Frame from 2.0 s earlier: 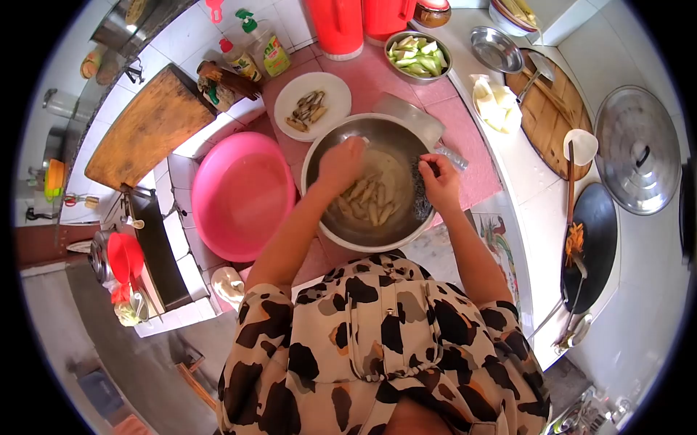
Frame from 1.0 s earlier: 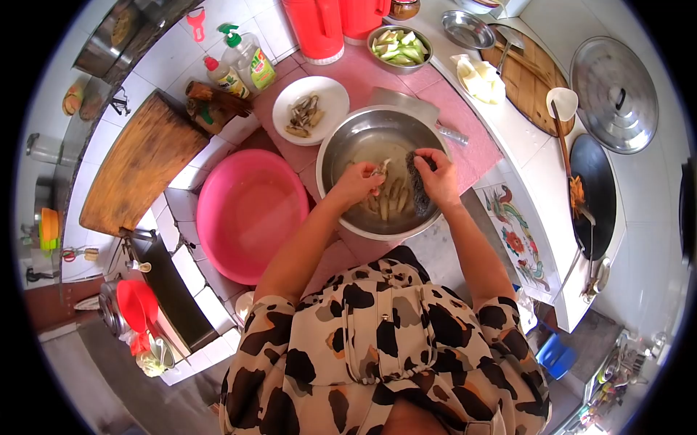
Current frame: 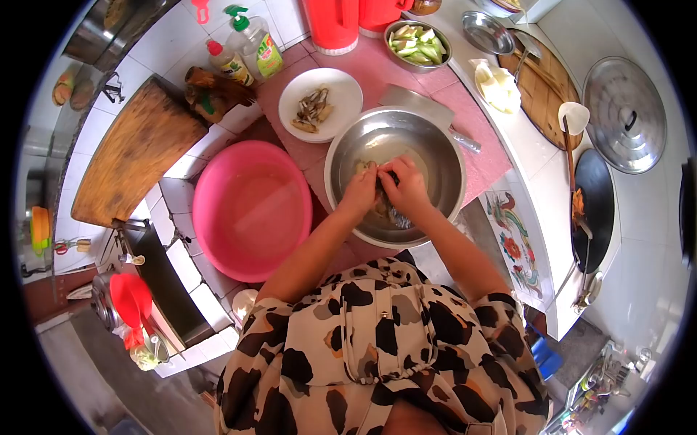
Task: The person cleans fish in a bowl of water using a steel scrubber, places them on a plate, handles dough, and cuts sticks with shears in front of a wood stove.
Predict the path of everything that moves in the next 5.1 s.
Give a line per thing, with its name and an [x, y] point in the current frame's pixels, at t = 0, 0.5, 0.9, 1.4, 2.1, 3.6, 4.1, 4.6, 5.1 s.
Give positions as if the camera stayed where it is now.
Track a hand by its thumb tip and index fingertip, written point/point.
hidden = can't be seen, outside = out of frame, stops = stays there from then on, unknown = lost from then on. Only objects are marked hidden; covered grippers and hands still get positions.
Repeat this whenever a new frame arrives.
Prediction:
steel wool scrubber: [394, 204] [414, 181] [401, 188] [439, 189] [406, 184] [416, 167] [439, 170] [444, 182] [410, 171]
left hand: [376, 166]/[383, 175] [369, 159]/[385, 170] [379, 168]/[395, 181] [367, 154]/[379, 162] [388, 173]/[385, 165] [383, 161]/[391, 170] [381, 161]/[395, 167] [355, 140]/[351, 125] [384, 168]/[380, 162]
right hand: [383, 173]/[384, 171] [408, 167]/[411, 160] [398, 152]/[400, 149] [439, 169]/[442, 164] [406, 193]/[405, 179] [417, 155]/[421, 148] [438, 150]/[441, 143] [445, 164]/[449, 156] [409, 177]/[410, 165]

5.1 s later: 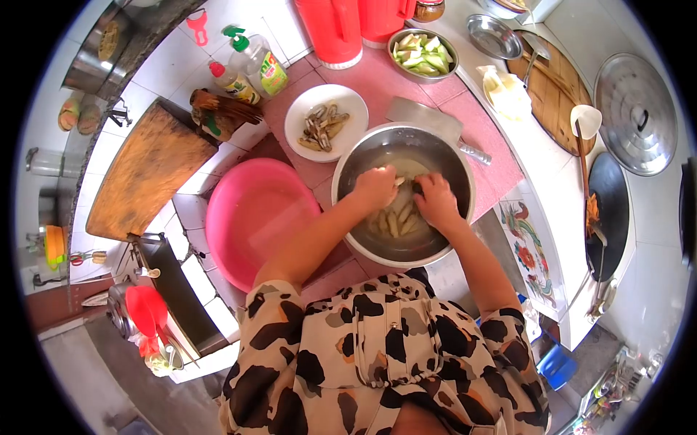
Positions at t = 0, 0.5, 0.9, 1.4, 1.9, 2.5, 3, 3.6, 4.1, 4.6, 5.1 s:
steel wool scrubber: [418, 188] [396, 205] [395, 207] [419, 179] [424, 190] [422, 179] [414, 191] [420, 173] [411, 212] [415, 202] [415, 181]
left hand: [393, 186]/[389, 179] [384, 172]/[395, 182] [385, 171]/[397, 185] [389, 188]/[390, 188] [394, 199]/[395, 195] [390, 182]/[394, 179] [390, 180]/[399, 187] [394, 178]/[403, 182] [395, 200]/[401, 186] [390, 197]/[393, 182] [394, 193]/[399, 178]
right hand: [418, 194]/[418, 182] [390, 183]/[395, 178] [395, 177]/[399, 176] [418, 180]/[420, 168] [413, 167]/[415, 166] [420, 176]/[422, 170] [407, 160]/[410, 158] [420, 180]/[419, 168] [398, 183]/[401, 179] [407, 174]/[410, 173] [412, 169]/[413, 165]

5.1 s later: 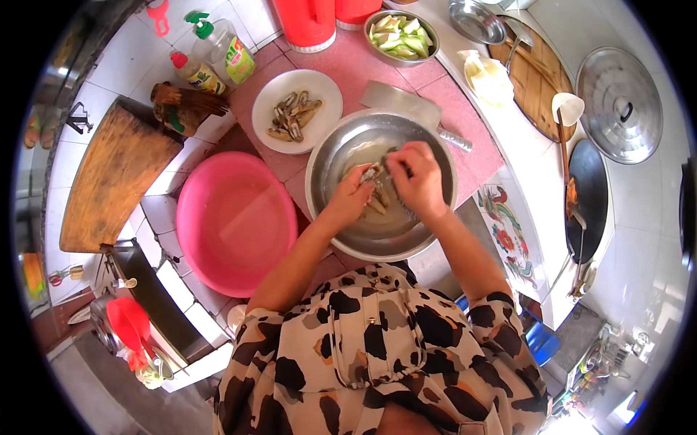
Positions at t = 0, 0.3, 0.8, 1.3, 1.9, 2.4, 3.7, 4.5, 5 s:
steel wool scrubber: [396, 174] [395, 169] [436, 193] [437, 193] [393, 182] [391, 187] [419, 161] [402, 189] [417, 175]
small razor clam: [370, 173] [371, 176] [335, 142] hidden hidden hidden hidden hidden hidden
small razor clam: hidden hidden hidden hidden [371, 166] [373, 184] [366, 173] [377, 179] [327, 142]
left hand: [372, 184]/[377, 168] [373, 187]/[379, 171] [344, 148]/[332, 144] [370, 154]/[367, 149] [374, 169]/[366, 162] [365, 163]/[376, 170] [372, 180]/[371, 174] [373, 188]/[378, 174] [330, 155]/[322, 133]
right hand: [393, 161]/[394, 156] [396, 166]/[396, 160] [438, 177]/[442, 168] [439, 179]/[442, 171] [396, 190]/[392, 178] [385, 160]/[389, 155] [413, 159]/[412, 149] [390, 159]/[394, 158] [413, 168]/[416, 162]

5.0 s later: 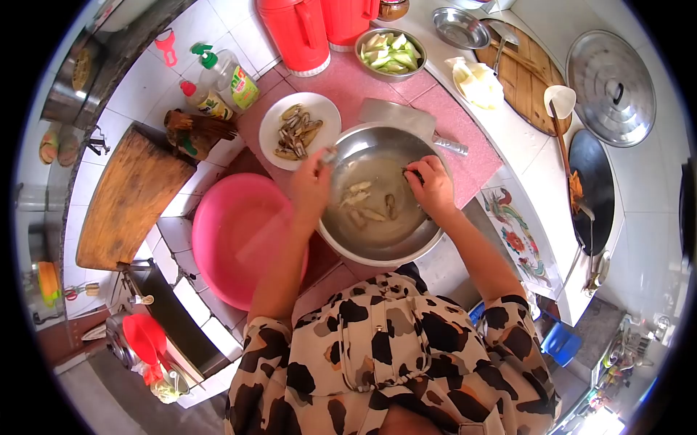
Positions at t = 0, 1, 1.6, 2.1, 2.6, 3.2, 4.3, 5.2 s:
steel wool scrubber: [413, 179] [405, 231] hidden hidden hidden hidden hidden hidden
cream-white cloth: hidden [264, 344] [354, 325] [515, 370] [542, 356] [520, 160] [547, 168] [548, 168]
left hand: [332, 169]/[323, 149] [295, 336]/[269, 331] [361, 316]/[362, 301] [497, 403]/[493, 403] [552, 364]/[562, 343] [533, 160]/[536, 139] [549, 199]/[547, 183] [455, 416]/[452, 413]
right hand: [410, 175]/[412, 168] [414, 308]/[409, 308] [353, 343]/[358, 315] [543, 374]/[522, 369] [561, 363]/[554, 339] [555, 300]/[555, 291] [474, 395]/[472, 392] outside

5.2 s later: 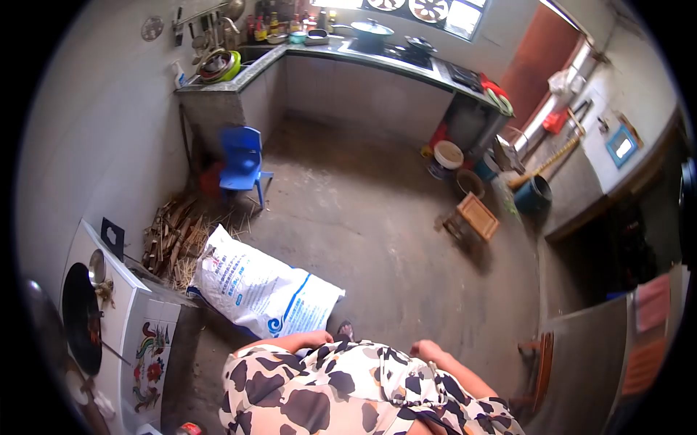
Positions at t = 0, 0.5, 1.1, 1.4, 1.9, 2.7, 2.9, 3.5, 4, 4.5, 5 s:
long iron fire tongs: hidden hidden hidden hidden [177, 233] [177, 233] [176, 234] [162, 202] [133, 223] [127, 223] [127, 240]
left hand: [331, 351]/[332, 350] [333, 284]/[334, 285] [290, 210]/[293, 215] [237, 193]/[240, 198] [228, 196]/[233, 195] [239, 235]/[232, 240] [235, 234]/[229, 239] [234, 227]/[227, 230] stops
right hand: [411, 355]/[411, 353] [398, 260]/[397, 261] [338, 152]/[338, 156] [272, 154]/[273, 159] [184, 186]/[185, 186] [166, 219]/[164, 223] [164, 215]/[160, 221] [166, 184]/[163, 196] [138, 203]/[138, 218] [126, 209]/[129, 218] [125, 232]/[127, 236]

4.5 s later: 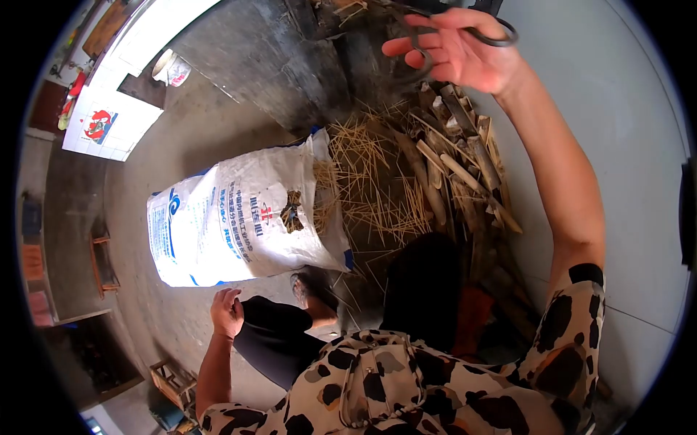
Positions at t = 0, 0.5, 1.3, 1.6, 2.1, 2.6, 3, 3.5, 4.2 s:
long iron fire tongs: [388, 9] [376, 13] [349, 0] [359, 8] [320, 5] [397, 62] [411, 66] [400, 74] [395, 58]
right hand: [438, 13]/[398, 18] [380, 5]/[365, 10] outside/[329, 7] [380, 12]/[370, 15] [335, 7]/outside [441, 137]/[413, 91] [448, 146]/[423, 95] [428, 155]/[408, 106] [418, 125]/[401, 87]

